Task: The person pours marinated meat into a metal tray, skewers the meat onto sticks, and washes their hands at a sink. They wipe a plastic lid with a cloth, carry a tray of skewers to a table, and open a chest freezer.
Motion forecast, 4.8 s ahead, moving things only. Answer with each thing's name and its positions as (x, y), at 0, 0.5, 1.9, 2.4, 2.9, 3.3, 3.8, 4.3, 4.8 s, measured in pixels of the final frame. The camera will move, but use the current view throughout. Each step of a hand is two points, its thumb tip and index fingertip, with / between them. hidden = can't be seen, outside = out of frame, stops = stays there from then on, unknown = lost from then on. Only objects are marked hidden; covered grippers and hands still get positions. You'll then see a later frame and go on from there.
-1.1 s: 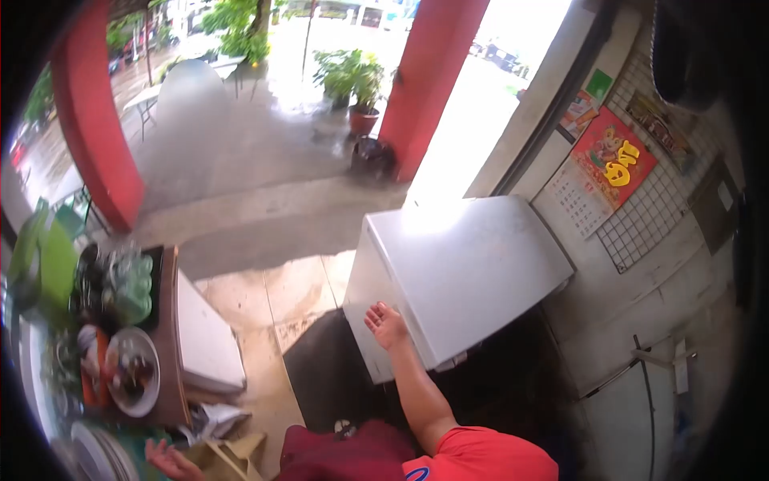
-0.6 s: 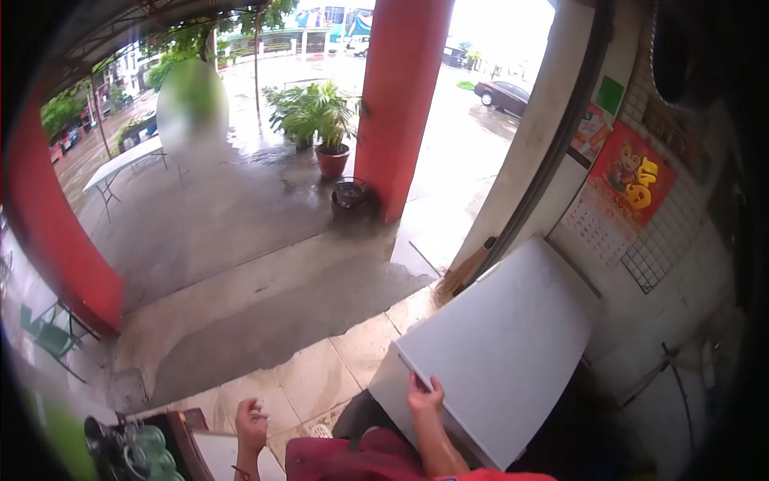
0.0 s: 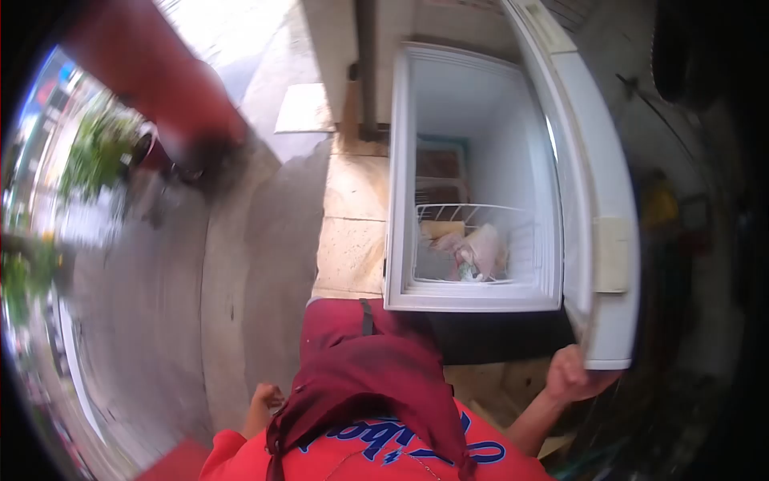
white chest freezer lid: (592, 186) (617, 195) (534, 146) stops
plastic container of marinated meat skewers: (440, 195) (440, 195) (436, 206) (445, 181) (430, 150) (434, 148) (432, 152) (432, 152) hidden
left hand: (279, 391)/(280, 387) (281, 161)/(284, 159) unknown
right hand: (625, 365)/(618, 335) (666, 299)/(687, 312) (438, 214)/(443, 215) (460, 190)/(464, 188) (449, 154)/(449, 151) (454, 150)/(458, 148) (468, 152)/(469, 152) (327, 399)/(330, 399) (451, 438)/(451, 435)

